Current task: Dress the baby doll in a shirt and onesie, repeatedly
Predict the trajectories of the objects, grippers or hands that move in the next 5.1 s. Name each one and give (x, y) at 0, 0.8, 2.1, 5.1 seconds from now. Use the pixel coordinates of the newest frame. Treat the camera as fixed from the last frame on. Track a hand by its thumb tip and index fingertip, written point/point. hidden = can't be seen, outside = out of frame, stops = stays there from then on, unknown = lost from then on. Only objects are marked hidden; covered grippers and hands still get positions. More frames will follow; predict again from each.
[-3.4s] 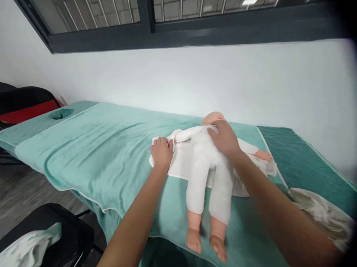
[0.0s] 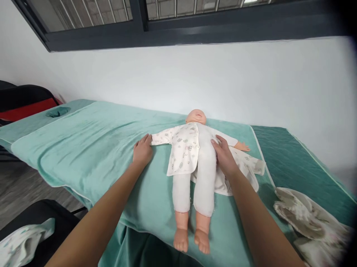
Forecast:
baby doll with white cloth body: (195, 152) (192, 152) (192, 152) (185, 153)
white patterned baby shirt: (192, 150) (189, 151) (193, 151) (203, 147)
left hand: (147, 146)/(151, 136) (149, 144)/(155, 134) (167, 173)/(171, 171) (212, 138)/(208, 136)
right hand: (212, 141)/(214, 135) (188, 125)/(189, 123) (201, 156)/(197, 148) (215, 156)/(214, 135)

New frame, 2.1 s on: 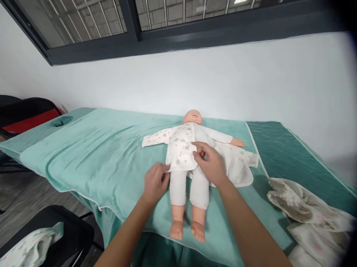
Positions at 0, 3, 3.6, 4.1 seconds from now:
white patterned baby shirt: (189, 148) (199, 143) (188, 148) (186, 147)
left hand: (166, 171)/(169, 168) (207, 135)/(204, 134) (191, 122)/(195, 120) (162, 165)/(164, 158)
right hand: (196, 153)/(192, 145) (207, 151)/(206, 132) (205, 151)/(199, 142) (212, 153)/(212, 149)

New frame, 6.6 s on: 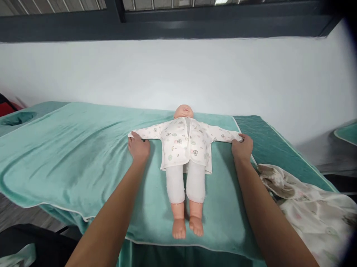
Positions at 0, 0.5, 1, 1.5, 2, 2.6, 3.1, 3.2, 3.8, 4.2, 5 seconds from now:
baby doll with white cloth body: (185, 151) (185, 151) (185, 151) (185, 151) (185, 151) (185, 151) (185, 151) (185, 151) (185, 151) (185, 141) (184, 139)
white patterned baby shirt: (187, 142) (188, 143) (187, 142) (185, 144) (183, 143) (185, 143) (185, 143) (185, 143) (185, 143) (186, 133) (186, 131)
left hand: (145, 141)/(133, 132) (142, 139)/(132, 132) (143, 141)/(139, 128) (149, 140)/(150, 129) (149, 139)/(149, 129) (148, 139)/(149, 129) (147, 149)/(147, 139) (150, 153)/(152, 144) (162, 143)/(167, 143) (168, 130)/(172, 127) (146, 120)/(153, 119)
right hand: (235, 140)/(238, 135) (243, 133)/(247, 128) (211, 133)/(210, 124) (186, 132)/(187, 123) (186, 122)/(185, 125) (187, 161)/(186, 142) (206, 175)/(204, 160) (208, 168)/(203, 157) (209, 136)/(206, 137) (202, 130)/(202, 128) (220, 126)/(219, 124)

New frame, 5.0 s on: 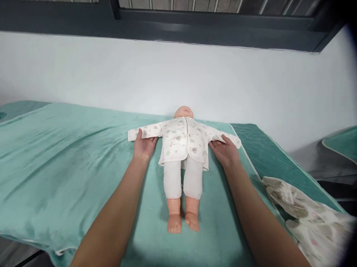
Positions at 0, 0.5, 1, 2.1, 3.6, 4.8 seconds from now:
white patterned baby pants: (312, 219) (312, 219) (312, 219) (312, 219) (164, 237) (192, 229)
left hand: (141, 128)/(148, 126) (141, 145)/(130, 137) (164, 162)/(162, 155) unknown
right hand: (221, 136)/(220, 134) (230, 157)/(242, 151) (203, 162)/(204, 151) (241, 160)/(235, 160) unknown

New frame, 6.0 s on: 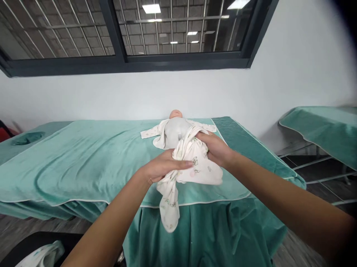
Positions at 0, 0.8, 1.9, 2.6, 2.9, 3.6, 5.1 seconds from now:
white patterned baby pants: (187, 165) (181, 161) (183, 163) (177, 153) (174, 154) (176, 152) (184, 157)
left hand: (191, 160)/(195, 152) (191, 147)/(195, 147) (188, 150)/(190, 146) (177, 138)/(176, 136) (173, 137)/(173, 136) (175, 135)/(175, 134) (178, 147)/(178, 147)
right hand: (192, 132)/(183, 130) (193, 135)/(190, 135) (194, 148)/(193, 146) (193, 140)/(194, 137) (182, 142)/(179, 136) (176, 134)/(176, 133) (178, 148)/(178, 148)

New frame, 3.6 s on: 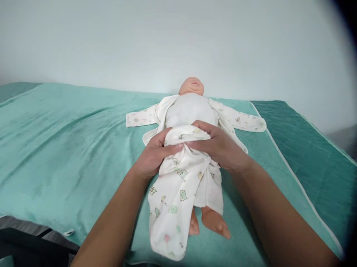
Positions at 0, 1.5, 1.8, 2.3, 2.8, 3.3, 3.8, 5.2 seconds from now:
white patterned baby pants: (181, 182) (199, 210) (215, 224) (204, 217) (194, 202) (190, 177) (192, 175) (190, 179)
left hand: (184, 145)/(185, 137) (190, 206)/(188, 183) (212, 262)/(202, 219) (187, 228)/(185, 228) (166, 187)/(165, 184) (165, 145)/(165, 138) (158, 140)/(163, 139) (170, 155)/(166, 152)
right hand: (187, 146)/(187, 139) (188, 172)/(188, 171) (192, 182)/(191, 178) (194, 194)/(196, 186) (192, 192)/(189, 182) (191, 161)/(188, 160) (212, 136)/(206, 142) (193, 136)/(194, 139)

